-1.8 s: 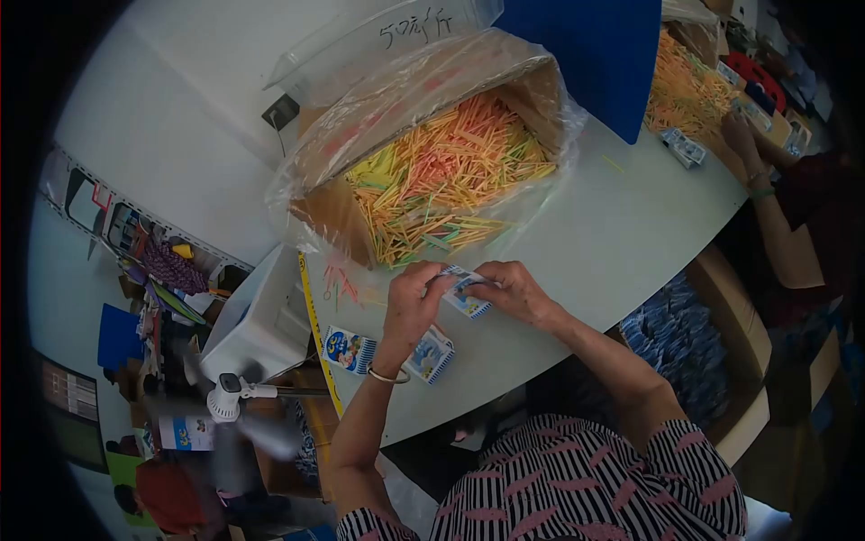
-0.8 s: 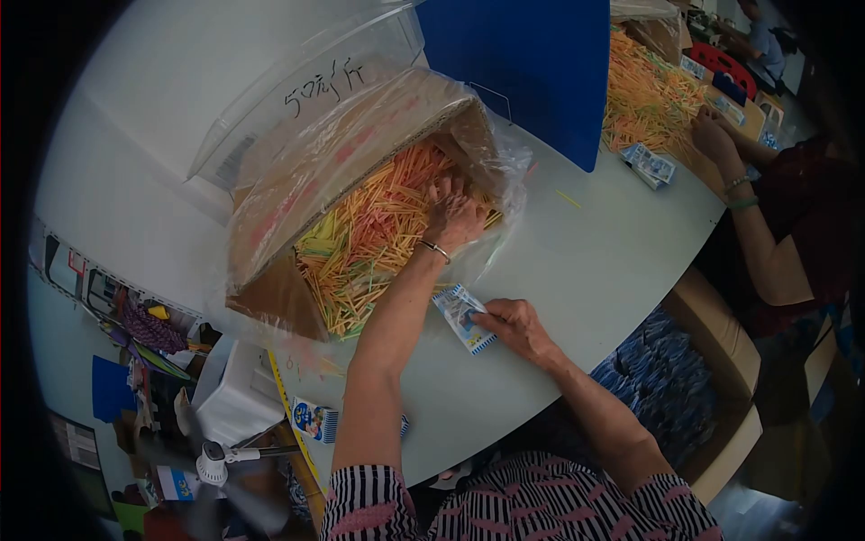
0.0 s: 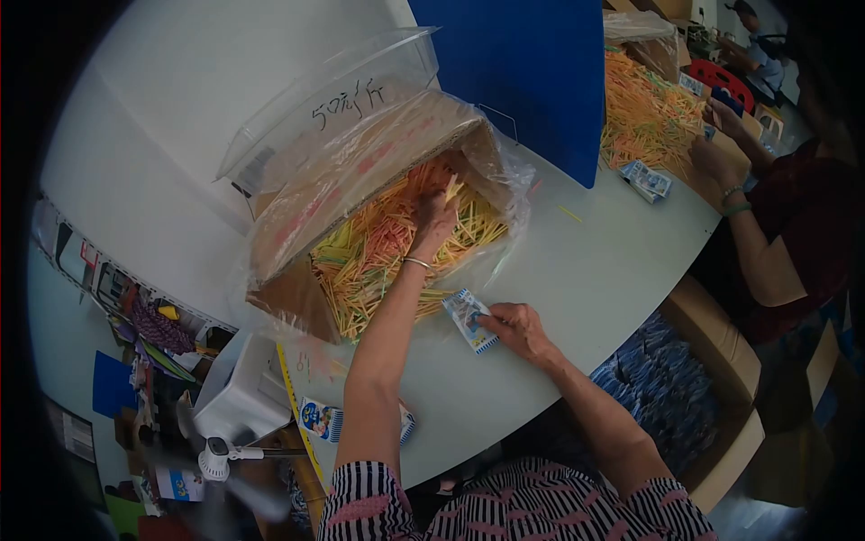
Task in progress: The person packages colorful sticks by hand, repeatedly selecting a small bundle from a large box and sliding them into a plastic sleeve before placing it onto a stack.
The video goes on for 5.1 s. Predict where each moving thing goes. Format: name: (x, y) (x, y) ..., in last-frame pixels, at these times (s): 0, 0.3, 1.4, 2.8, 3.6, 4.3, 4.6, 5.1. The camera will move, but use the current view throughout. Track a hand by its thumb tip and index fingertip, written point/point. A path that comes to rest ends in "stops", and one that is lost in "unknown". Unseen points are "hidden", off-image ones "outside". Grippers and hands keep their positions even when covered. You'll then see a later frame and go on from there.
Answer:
blue and white plastic sleeve: (472, 321) (466, 311) (408, 280) (398, 268) (397, 267) (419, 285) (541, 276) (564, 283)
bundle of colorful sticks: (451, 191) (380, 224) (367, 240) (400, 275) (404, 270) (427, 290) (546, 279) (568, 283)
left hand: (458, 205)/(446, 200) (376, 211)/(384, 207) (377, 243)/(399, 247) (390, 257)/(387, 230) (390, 270)/(376, 235) (411, 286)/(402, 255) (360, 356)/(361, 334) (373, 415)/(357, 397)
right hand: (481, 322)/(484, 323) (472, 313)/(473, 319) (415, 284)/(414, 285) (407, 268)/(400, 266) (402, 285)/(398, 277) (425, 300)/(421, 292) (544, 290)/(548, 279) (484, 340)/(479, 303)

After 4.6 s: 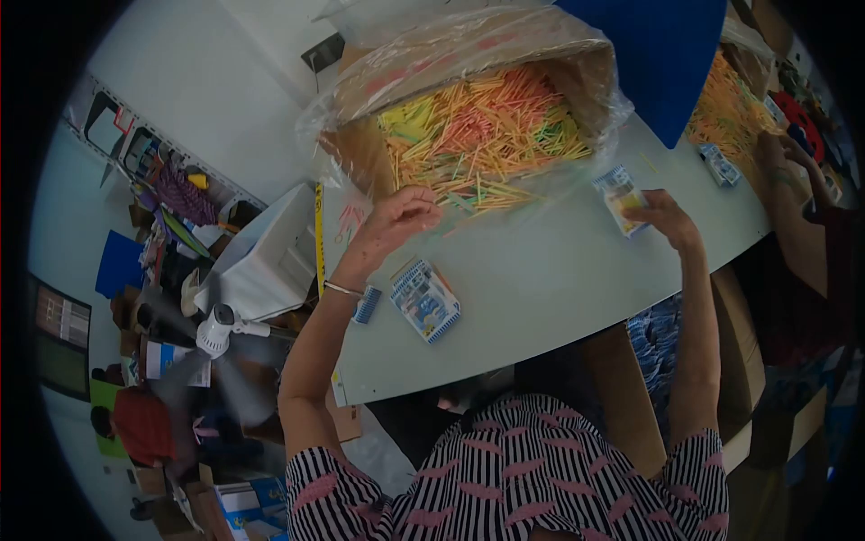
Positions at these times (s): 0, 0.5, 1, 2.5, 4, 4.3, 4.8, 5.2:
blue and white plastic sleeve: (623, 202) (636, 219) stops
blue and white plastic sleeve: (424, 299) (424, 299) (419, 291) (487, 228) (513, 154) (497, 142) (495, 166) (495, 197)
bundle of colorful sticks: (626, 207) (639, 221) stops
bundle of colorful sticks: hidden hidden hidden hidden (475, 154) (462, 152) (451, 157) (458, 151)
left hand: (434, 221)/(439, 200) (414, 300)/(402, 277) (393, 273)/(390, 267) (405, 140)/(404, 137) (485, 155)/(493, 151) (475, 151)/(472, 144) (439, 135)/(448, 136) (462, 132)/(468, 139)
right hand: (625, 214)/(625, 209) (558, 244)/(564, 205) (430, 300)/(434, 275) (493, 228)/(490, 226) (510, 154)/(504, 150) (496, 145)/(491, 142) (502, 162)/(498, 162) (498, 199)/(492, 195)

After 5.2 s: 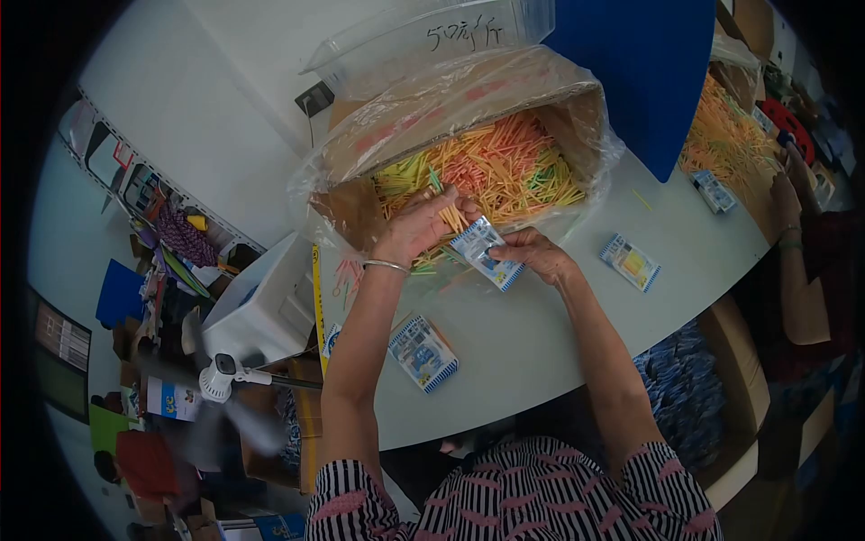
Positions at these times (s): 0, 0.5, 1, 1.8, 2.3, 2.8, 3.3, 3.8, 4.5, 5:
blue and white plastic sleeve: (488, 253) (488, 254) (488, 248) (486, 242) (491, 242) (513, 224) (501, 237) (493, 249) (491, 241) (486, 237)
bundle of colorful sticks: (449, 210) (461, 205) (456, 204) (486, 243) (491, 246) (512, 229) (504, 244) (494, 254) (490, 246) (486, 242)
small bunch of colorful sticks: hidden hidden hidden hidden hidden hidden (434, 208) (469, 204) (485, 238) hidden
left hand: (452, 190)/(458, 197) (475, 195)/(483, 205) (468, 196)/(483, 206) (456, 189)/(476, 194) (480, 217)/(488, 204) (456, 259)/(461, 252) (440, 224)/(438, 228) (475, 207)/(481, 205) (485, 210)/(488, 204) (486, 219)/(490, 208)
right hand: (491, 255)/(485, 250) (491, 258)/(485, 253) (492, 251)/(484, 245) (492, 243)/(483, 238) (494, 237)/(486, 232) (519, 219)/(510, 217) (507, 234)/(499, 229) (498, 245)/(489, 240) (494, 240)/(485, 230) (493, 234)/(484, 224)

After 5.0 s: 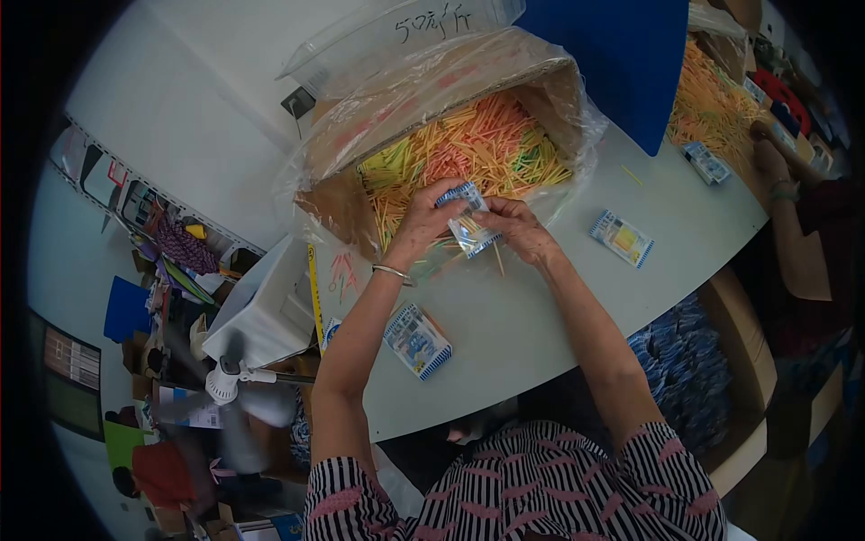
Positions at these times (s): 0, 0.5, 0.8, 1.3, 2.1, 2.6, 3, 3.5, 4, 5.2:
blue and white plastic sleeve: (469, 220) (452, 204) (451, 208) (443, 224) (471, 244) (549, 239) (540, 262) (529, 281) (602, 250) (601, 250)
blue and white plastic sleeve: (416, 339) (416, 339) (416, 339) (416, 339) (416, 339) (416, 339) (416, 339) (416, 339) (416, 339) (420, 315)
bundle of colorful sticks: (469, 226) (452, 214) (452, 216) (444, 239) (470, 258) (549, 250) (543, 270) (531, 290) (604, 259) (602, 254)
single orange stick: (499, 260) (499, 260) (499, 260) (499, 260) hidden hidden (482, 231) (514, 266) hidden hidden
left hand: (467, 203)/(471, 191) (454, 196)/(448, 169) (448, 217)/(453, 184) (439, 240)/(440, 196) (471, 235)/(469, 207) (507, 253)/(500, 242) (488, 231)/(484, 209) (514, 250)/(515, 244) (423, 284)/(418, 266) (405, 316)/(399, 294)
right hand: (475, 217)/(466, 208) (462, 219)/(454, 214) (459, 222)/(451, 214) (453, 243)/(445, 231) (479, 260)/(470, 251) (559, 257)/(552, 250) (554, 277)/(547, 271) (540, 294)/(531, 286) (613, 266)/(615, 256) (434, 307)/(436, 302)

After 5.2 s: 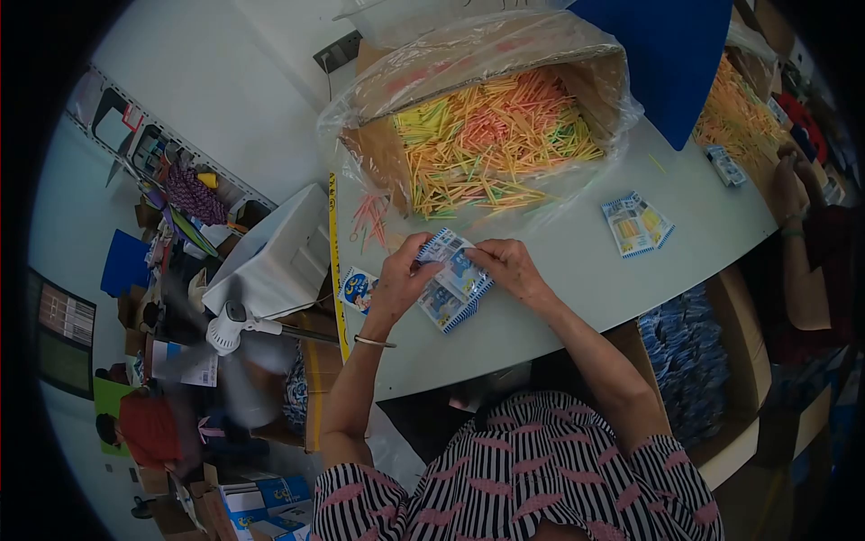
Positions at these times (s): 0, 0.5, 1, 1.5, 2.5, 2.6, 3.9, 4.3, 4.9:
blue and white plastic sleeve: (456, 264) (472, 260) (499, 223) (501, 220) (512, 206) (512, 206) (518, 206) (517, 215) (522, 218)
bundle of colorful sticks: hidden hidden hidden hidden (450, 160) (453, 160) (476, 169) (479, 173) (485, 180)
left hand: (439, 265)/(435, 243) (460, 251)/(455, 239) (474, 192)/(469, 194) (426, 157)/(429, 144) (447, 133)/(455, 139) (450, 138)/(458, 144) (472, 146)/(486, 152) (481, 157)/(493, 167) (485, 156)/(501, 165)
right hand: (469, 258)/(470, 255) (479, 258)/(475, 253) (507, 225)/(515, 234) (506, 226)/(514, 232) (514, 210)/(516, 221) (515, 209)/(515, 219) (518, 211)/(508, 212) (515, 220)/(506, 222) (522, 223)/(512, 225)

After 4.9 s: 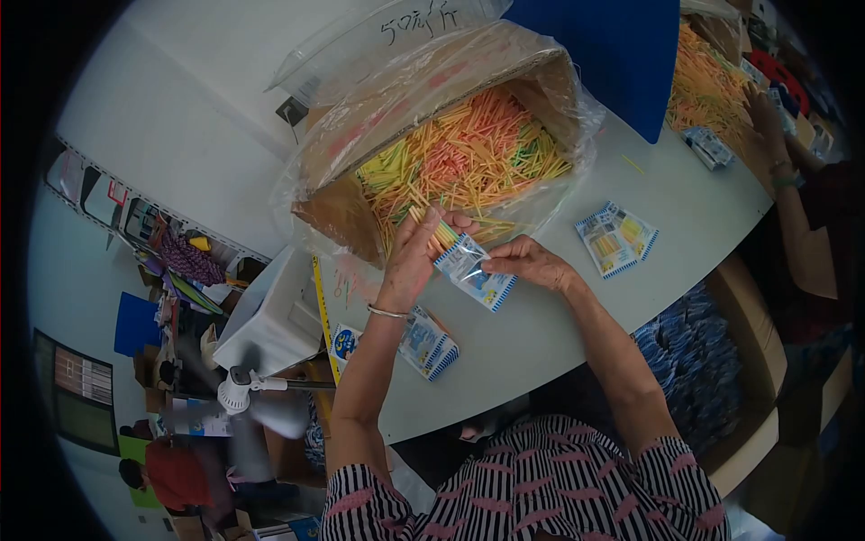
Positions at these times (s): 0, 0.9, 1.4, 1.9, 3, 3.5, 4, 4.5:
blue and white plastic sleeve: (474, 270) (475, 239) (475, 241) (476, 243) (497, 272) (492, 296) (486, 280) (496, 281)
bundle of colorful sticks: (437, 233) (472, 244) (476, 250) (478, 251) (500, 280) (495, 304) (492, 288) (503, 291)
single orange stick: hidden (508, 306) (508, 306) (508, 306) (451, 255) (473, 285) hidden hidden
left hand: (431, 208)/(451, 213) (453, 210)/(467, 207) (466, 224)/(464, 206) (479, 235)/(474, 217) (449, 241)/(448, 220) (469, 272)/(473, 254) (488, 280)/(476, 239) (494, 279)/(484, 240)
right hand: (484, 268)/(476, 270) (482, 237)/(473, 237) (481, 246)/(473, 240) (477, 259)/(473, 256) (503, 282)/(505, 286) (494, 302)/(490, 308) (496, 296)/(491, 297) (507, 297)/(500, 295)

